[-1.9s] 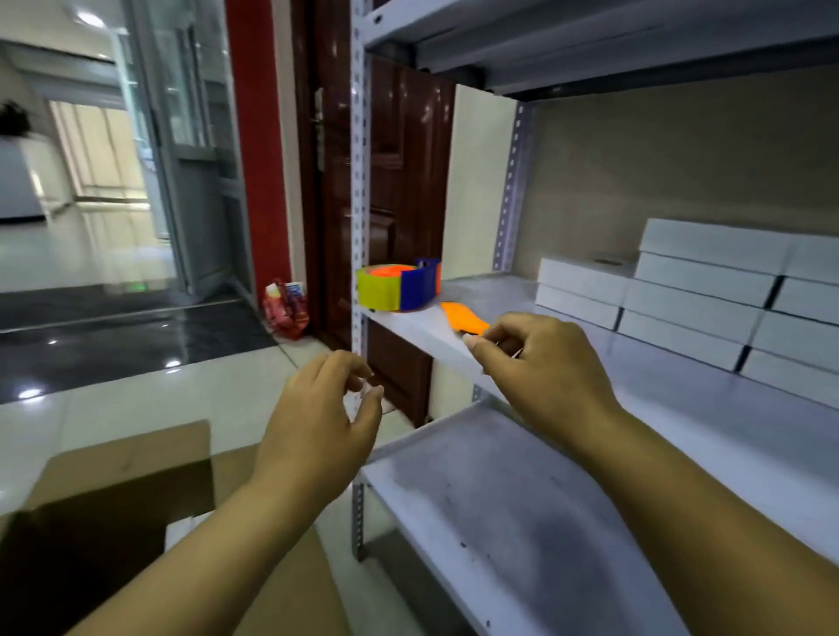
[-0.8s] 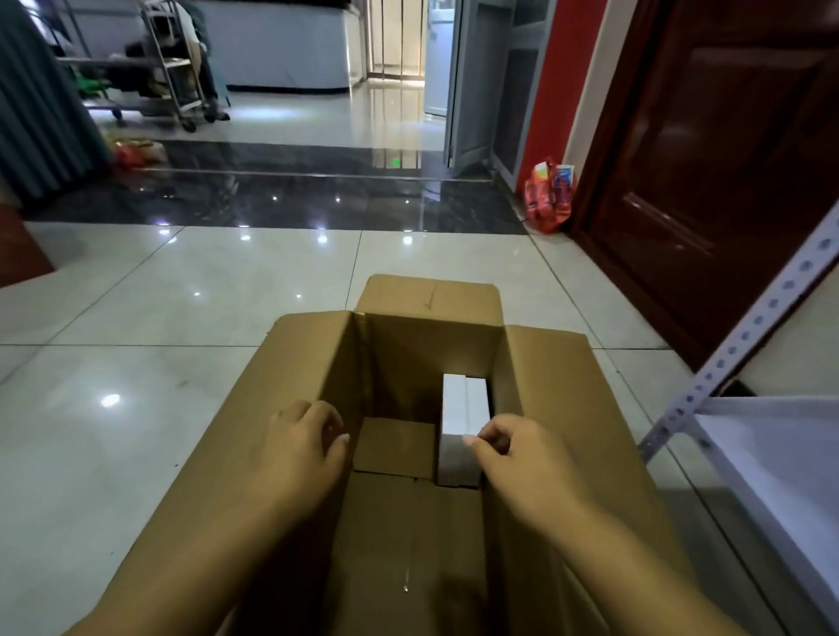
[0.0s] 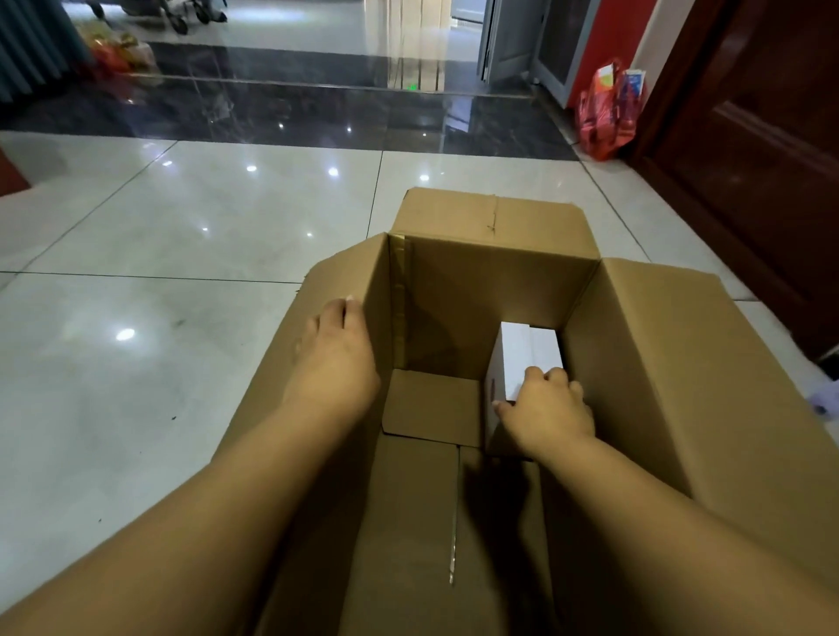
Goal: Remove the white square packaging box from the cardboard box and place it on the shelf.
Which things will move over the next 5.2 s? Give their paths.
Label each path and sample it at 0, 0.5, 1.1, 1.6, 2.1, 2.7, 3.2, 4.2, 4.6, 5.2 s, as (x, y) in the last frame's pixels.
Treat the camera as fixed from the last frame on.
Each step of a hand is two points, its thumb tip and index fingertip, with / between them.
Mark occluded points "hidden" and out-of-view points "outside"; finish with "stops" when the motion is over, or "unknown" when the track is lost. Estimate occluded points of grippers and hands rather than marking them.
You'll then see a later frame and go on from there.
white square box with round logo: (522, 378) (518, 380) (480, 447) (596, 455) outside hidden hidden hidden hidden hidden
left hand: (359, 347)/(346, 285) (354, 345)/(343, 283) (410, 378)/(397, 336) (529, 410)/(474, 356) unknown
right hand: (494, 395)/(527, 375) (497, 399)/(534, 380) (511, 414)/(536, 382) (764, 471)/(765, 403) unknown

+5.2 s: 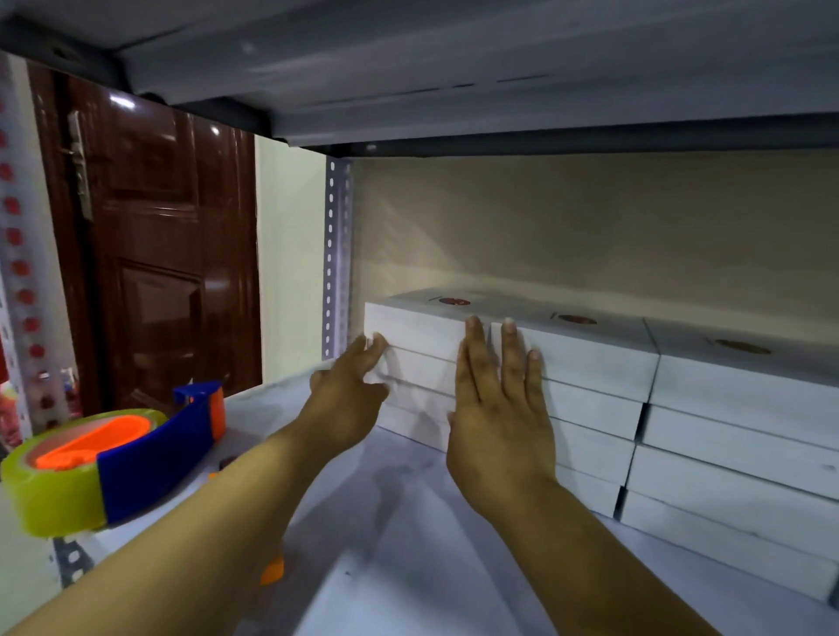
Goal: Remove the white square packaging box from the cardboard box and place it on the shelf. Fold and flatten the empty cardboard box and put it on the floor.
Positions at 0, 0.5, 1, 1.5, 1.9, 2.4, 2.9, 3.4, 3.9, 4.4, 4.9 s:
left hand: (383, 388)/(393, 359) (396, 387)/(395, 331) (311, 376)/(319, 355) outside outside unknown
right hand: (458, 409)/(479, 324) (463, 411)/(477, 324) (408, 373)/(412, 354) (123, 484)/(149, 474) outside unknown

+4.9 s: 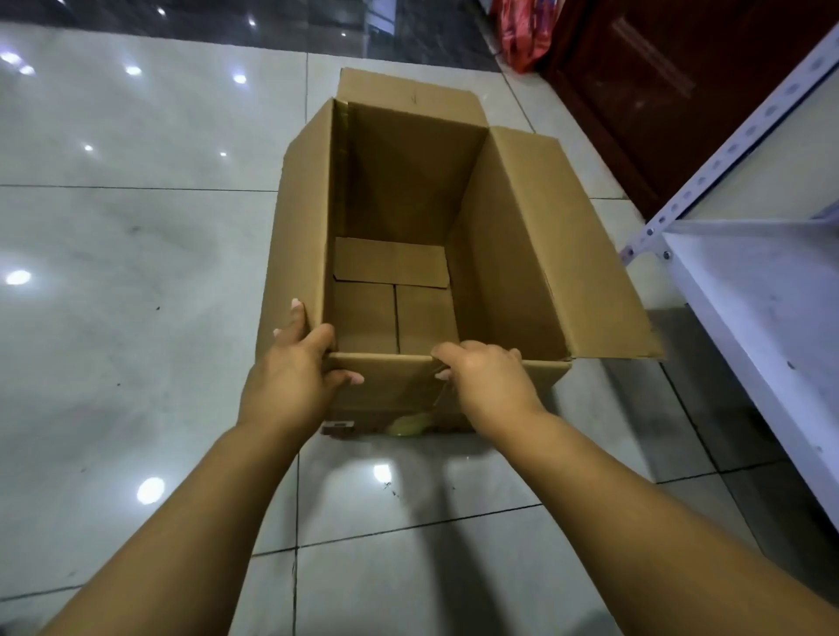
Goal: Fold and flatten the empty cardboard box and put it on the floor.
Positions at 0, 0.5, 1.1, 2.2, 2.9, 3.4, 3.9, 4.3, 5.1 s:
brown cardboard box: (413, 262) (301, 273) (309, 287) (296, 292) (325, 295) (314, 295) (344, 300) (397, 298) (463, 325)
left hand: (358, 370)/(334, 361) (266, 405)/(254, 367) (392, 431)/(386, 325) (245, 357)/(246, 333) (242, 343)/(214, 318) (174, 349)/(115, 347) (215, 307)/(171, 301) (439, 366)/(424, 315) (425, 365)/(379, 321)
right hand: (454, 379)/(429, 359) (369, 405)/(360, 399) (439, 330)/(428, 289) (340, 337)/(343, 278) (303, 386)/(323, 341) (309, 401)/(313, 339) (369, 403)/(378, 343) (442, 416)/(483, 338) (550, 411)/(577, 370)

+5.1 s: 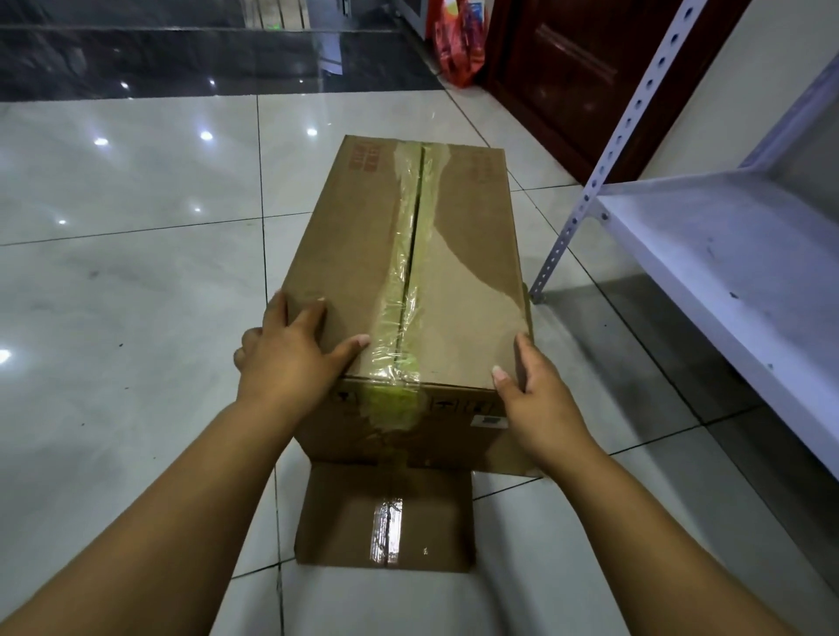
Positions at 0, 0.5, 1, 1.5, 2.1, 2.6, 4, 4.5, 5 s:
brown cardboard box: (409, 302) (398, 315) (402, 295) (402, 295) (402, 295) (402, 295) (402, 295) (401, 280) (429, 319)
orange utility knife: hidden hidden hidden outside outside outside (476, 231) (428, 270) (464, 312)
left hand: (365, 336)/(321, 305) (364, 356)/(308, 336) (439, 305)/(424, 292) (701, 65)/(673, 83) outside outside (344, 271)/(314, 252) (341, 299)/(286, 271) (383, 360)/(312, 318)
right hand: (495, 363)/(519, 323) (507, 357)/(530, 321) (550, 323)/(545, 320) (789, 80)/(777, 97) outside outside (468, 246)/(487, 249) (432, 290)/(453, 259) (474, 329)/(485, 293)

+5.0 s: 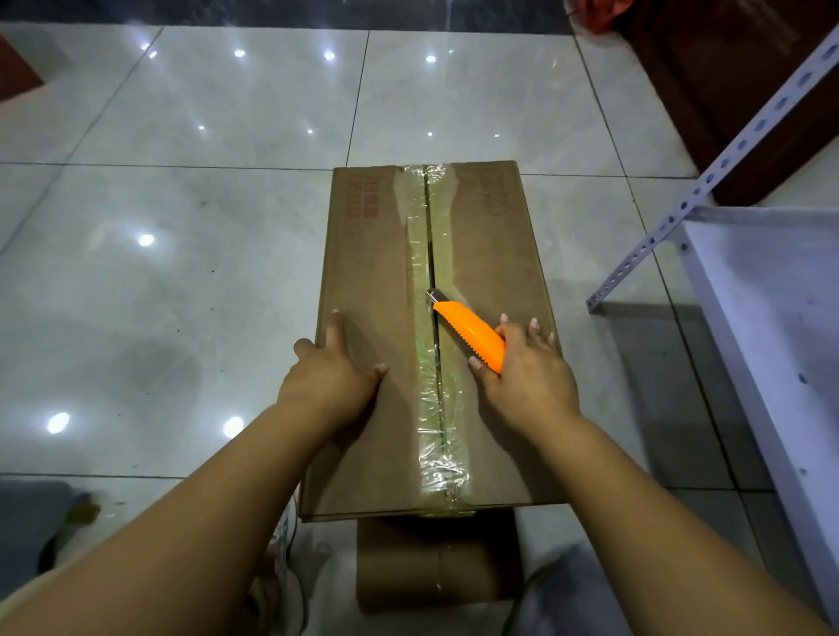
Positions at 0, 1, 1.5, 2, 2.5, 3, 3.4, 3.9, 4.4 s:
orange utility knife: (472, 333) (451, 304) (462, 310) (466, 280) (438, 201) (432, 188) (425, 184) (428, 198) (440, 265)
left hand: (384, 361)/(335, 308) (380, 361)/(364, 288) (383, 362)/(361, 289) (396, 332)/(370, 272) (399, 303)/(370, 247) (403, 304)/(372, 245) (408, 314)/(370, 245) (408, 314)/(369, 245) (405, 309)/(366, 250)
right hand: (474, 354)/(501, 317) (447, 306)/(439, 314) (461, 302)/(468, 322) (462, 280)/(466, 288) (444, 210)/(446, 182) (440, 199)/(439, 179) (438, 201)/(430, 186) (444, 210)/(431, 194) (450, 276)/(440, 256)

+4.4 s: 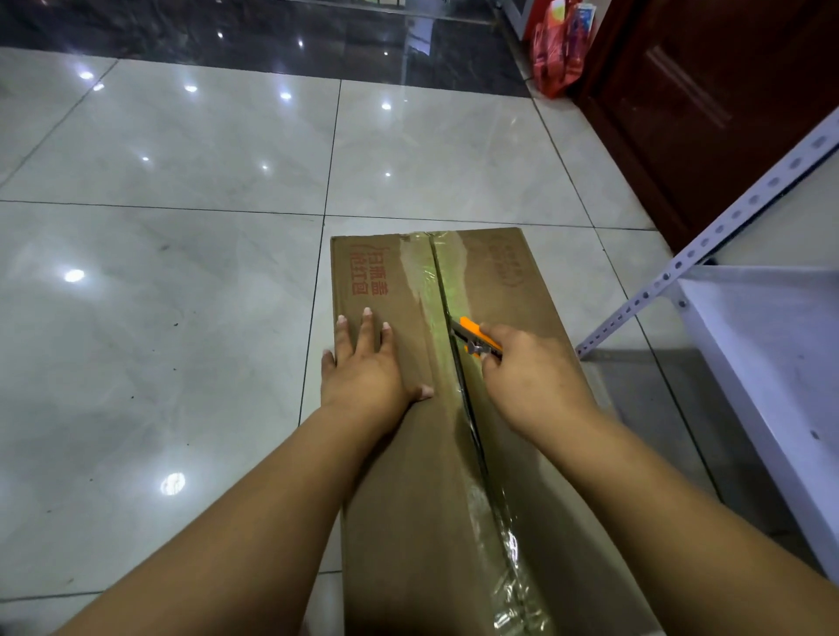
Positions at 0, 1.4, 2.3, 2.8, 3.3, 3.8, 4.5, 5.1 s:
brown cardboard box: (465, 413) (471, 361) (484, 367) (492, 379) (489, 384) (489, 402) (493, 400) (497, 404)
orange utility knife: (478, 338) (484, 306) (508, 364) (510, 368) (519, 372) (547, 450) (548, 469) (596, 516)
left hand: (432, 382)/(382, 315) (467, 371)/(448, 317) (473, 411)/(459, 366) (496, 498)/(465, 420) (517, 503)/(471, 403) (517, 525)/(471, 411) (507, 501)/(473, 412) (505, 495)/(480, 417)
right hand: (492, 352)/(475, 327) (493, 321)/(486, 296) (529, 385)/(512, 358) (532, 392)/(513, 358) (537, 393)/(518, 378) (555, 475)/(542, 433) (553, 488)/(549, 438) (599, 537)/(605, 475)

